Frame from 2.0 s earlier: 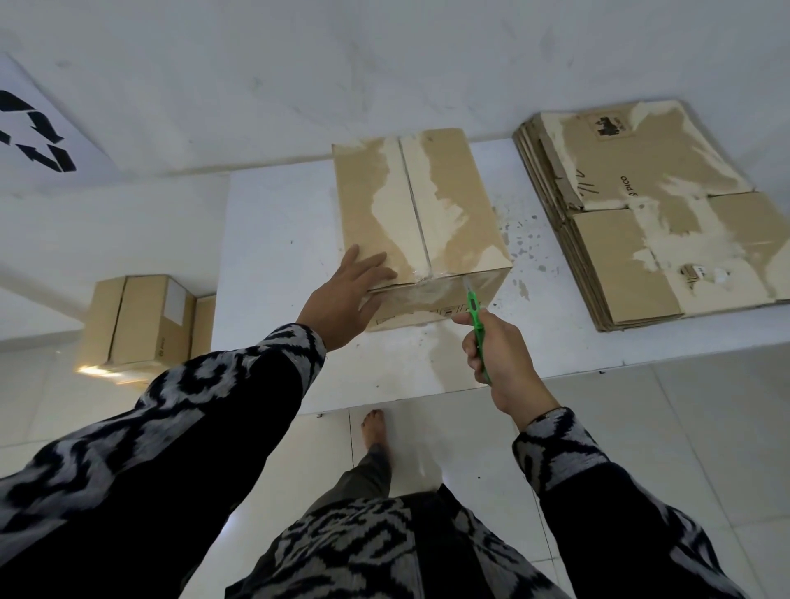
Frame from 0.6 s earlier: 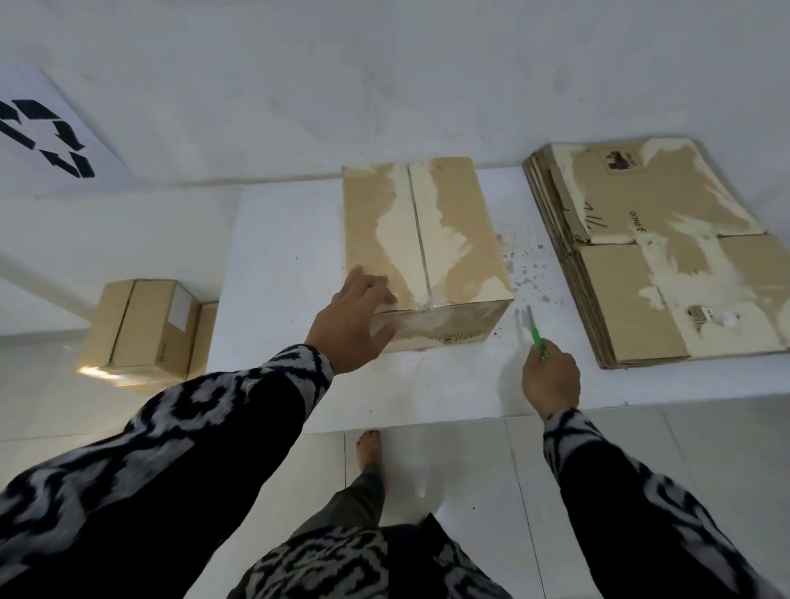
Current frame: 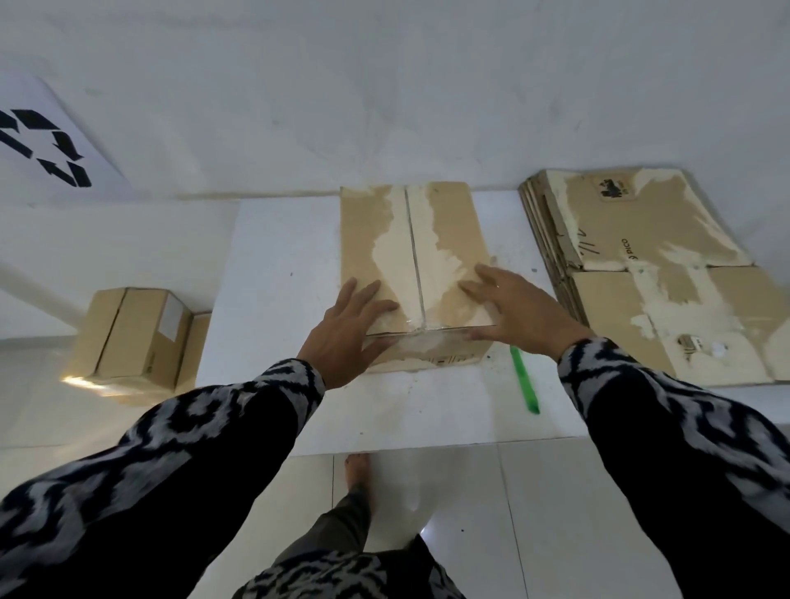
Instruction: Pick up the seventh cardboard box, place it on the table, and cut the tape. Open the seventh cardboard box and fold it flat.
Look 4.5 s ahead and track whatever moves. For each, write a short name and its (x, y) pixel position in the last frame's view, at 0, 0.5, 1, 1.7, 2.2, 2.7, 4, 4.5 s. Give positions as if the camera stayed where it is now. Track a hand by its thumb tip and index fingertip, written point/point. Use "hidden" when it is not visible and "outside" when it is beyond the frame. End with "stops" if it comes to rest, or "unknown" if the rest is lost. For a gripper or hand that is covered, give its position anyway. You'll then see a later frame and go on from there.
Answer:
cardboard box with wide torn patches: (416, 274) (426, 276) (423, 273) (407, 236) (452, 227) (399, 246) (389, 261) (369, 256)
left hand: (394, 334)/(391, 303) (396, 332)/(376, 285) (368, 323)/(341, 295) (402, 235)/(394, 237) (372, 260)/(370, 257) (322, 245)/(306, 227) (327, 317)/(342, 310) (356, 260)/(346, 228)
right hand: (463, 334)/(462, 277) (512, 298)/(499, 308) (523, 309)/(501, 319) (477, 301)/(464, 333) (521, 225)/(504, 251) (484, 253)/(466, 283) (471, 254)/(455, 273) (420, 266)/(433, 241)

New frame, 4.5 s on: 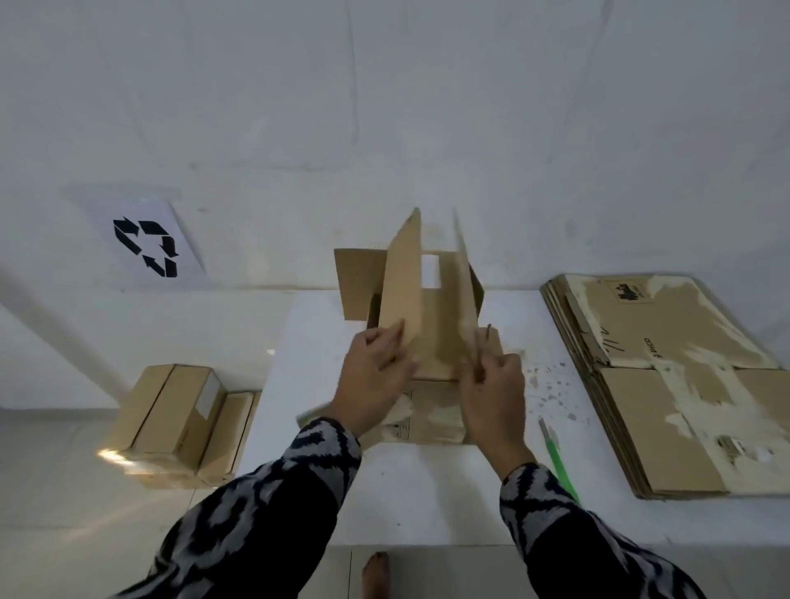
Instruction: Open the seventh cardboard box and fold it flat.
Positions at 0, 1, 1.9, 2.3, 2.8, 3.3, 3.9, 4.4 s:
cardboard box with wide torn patches: (422, 346) (434, 335) (429, 370) (421, 408) (413, 407) (417, 400) (543, 330) outside
left hand: (413, 349)/(405, 322) (450, 324)/(443, 298) (458, 329)/(395, 319) (443, 376)/(386, 355) (349, 479)/(300, 451) (341, 441)/(333, 455) (449, 384)/(442, 390) (641, 375)/(623, 375)
right hand: (465, 356)/(475, 335) (503, 373)/(528, 417) (485, 368)/(481, 384) (469, 403)/(471, 425) (483, 484)/(523, 475) (490, 469)/(494, 467) (612, 404)/(605, 398) outside

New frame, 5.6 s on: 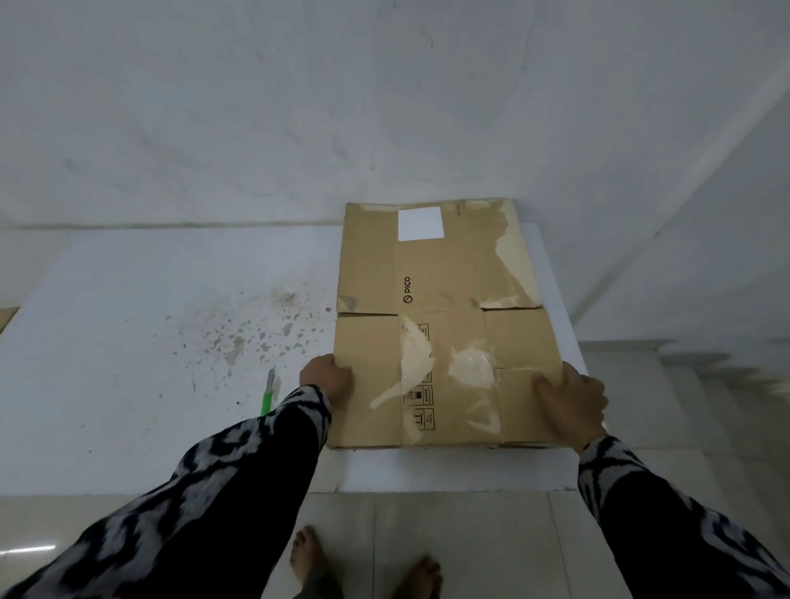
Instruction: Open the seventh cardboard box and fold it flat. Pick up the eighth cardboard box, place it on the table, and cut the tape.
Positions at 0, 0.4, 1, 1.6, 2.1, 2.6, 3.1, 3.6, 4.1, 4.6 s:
cardboard box with wide torn patches: (441, 321) (441, 322) (440, 322) (350, 315) stops
cardboard box with a taped seam and white labels: (4, 358) (4, 358) (4, 358) (4, 358) (4, 358) (4, 358) (4, 358) outside outside outside
left hand: (347, 363)/(336, 364) (347, 361)/(334, 364) (333, 367)/(318, 364) outside outside outside outside outside outside outside
right hand: (534, 371)/(551, 371) (538, 377)/(554, 367) (510, 389)/(521, 366) (72, 485)/(61, 486) outside outside outside outside/(24, 367) outside outside

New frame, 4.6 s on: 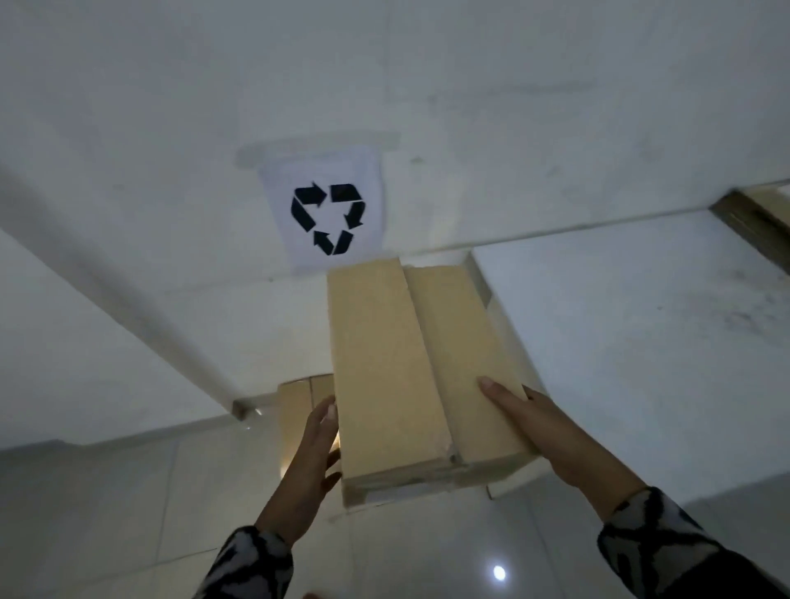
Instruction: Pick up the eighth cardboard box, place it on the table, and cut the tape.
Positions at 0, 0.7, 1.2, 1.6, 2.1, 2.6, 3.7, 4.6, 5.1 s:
green utility knife: outside outside outside outside outside outside outside (734, 243) (723, 246)
cardboard box with a taped seam and white labels: (422, 377) (755, 339) (762, 292) outside (782, 270) outside (772, 310) (750, 317) (752, 317)
left hand: (335, 402)/(347, 390) (730, 342)/(703, 360) outside/(700, 286) outside/(720, 268) outside outside (759, 284)/(704, 264) (711, 234)/(698, 229) (710, 235)/(695, 229)
right hand: (484, 379)/(484, 385) outside outside outside outside outside outside (781, 236)/(749, 219) (767, 239)/(735, 220)

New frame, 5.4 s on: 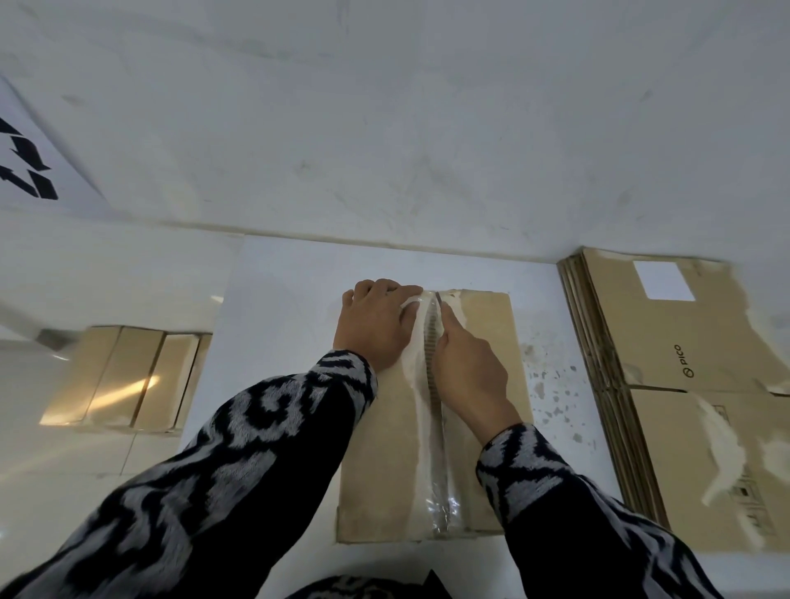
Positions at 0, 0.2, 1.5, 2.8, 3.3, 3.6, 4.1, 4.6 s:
green utility knife: (439, 308) (438, 307) (435, 313) (435, 311) (435, 321) (436, 324) (439, 332) (442, 364)
right hand: (449, 332)/(442, 290) (446, 335)/(441, 290) (447, 335)/(430, 310) (446, 332)/(432, 308) (450, 337)/(431, 323) (455, 342)/(437, 320) (456, 352)/(435, 334) (458, 366)/(437, 352)

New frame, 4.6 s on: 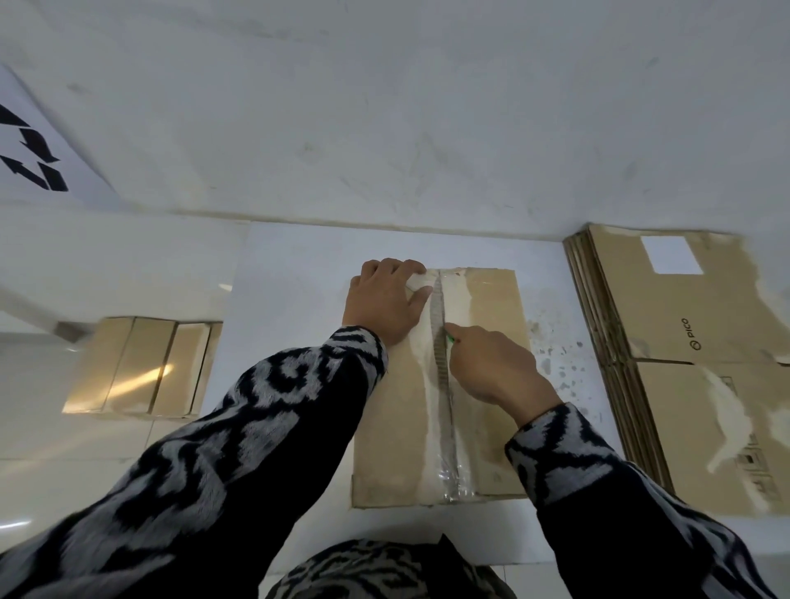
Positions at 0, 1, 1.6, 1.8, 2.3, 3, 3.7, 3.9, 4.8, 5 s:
green utility knife: (449, 335) (455, 353) (458, 382) (457, 390) (461, 429) (469, 464) (468, 498) (468, 515) (539, 501) (526, 477)
cardboard box with a taped seam and white labels: (438, 387) (446, 388) (445, 393) (446, 393) (447, 393) (449, 396) (448, 405) (450, 409) (457, 428) (460, 434)
left hand: (425, 284)/(418, 268) (415, 384)/(413, 345) (415, 387)/(414, 346) (413, 386)/(413, 344) (414, 387)/(414, 346) (411, 382)/(413, 344) (413, 428)/(415, 384) (413, 428)/(415, 383) (420, 469)/(418, 421) (409, 521)/(414, 447)
right hand: (465, 340)/(444, 328) (462, 359)/(450, 346) (469, 390)/(454, 372) (471, 398)/(452, 380) (480, 438)/(457, 420) (488, 482)/(463, 456) (493, 522)/(470, 498) (492, 536)/(470, 512) (551, 525)/(519, 518) (537, 494)/(506, 486)

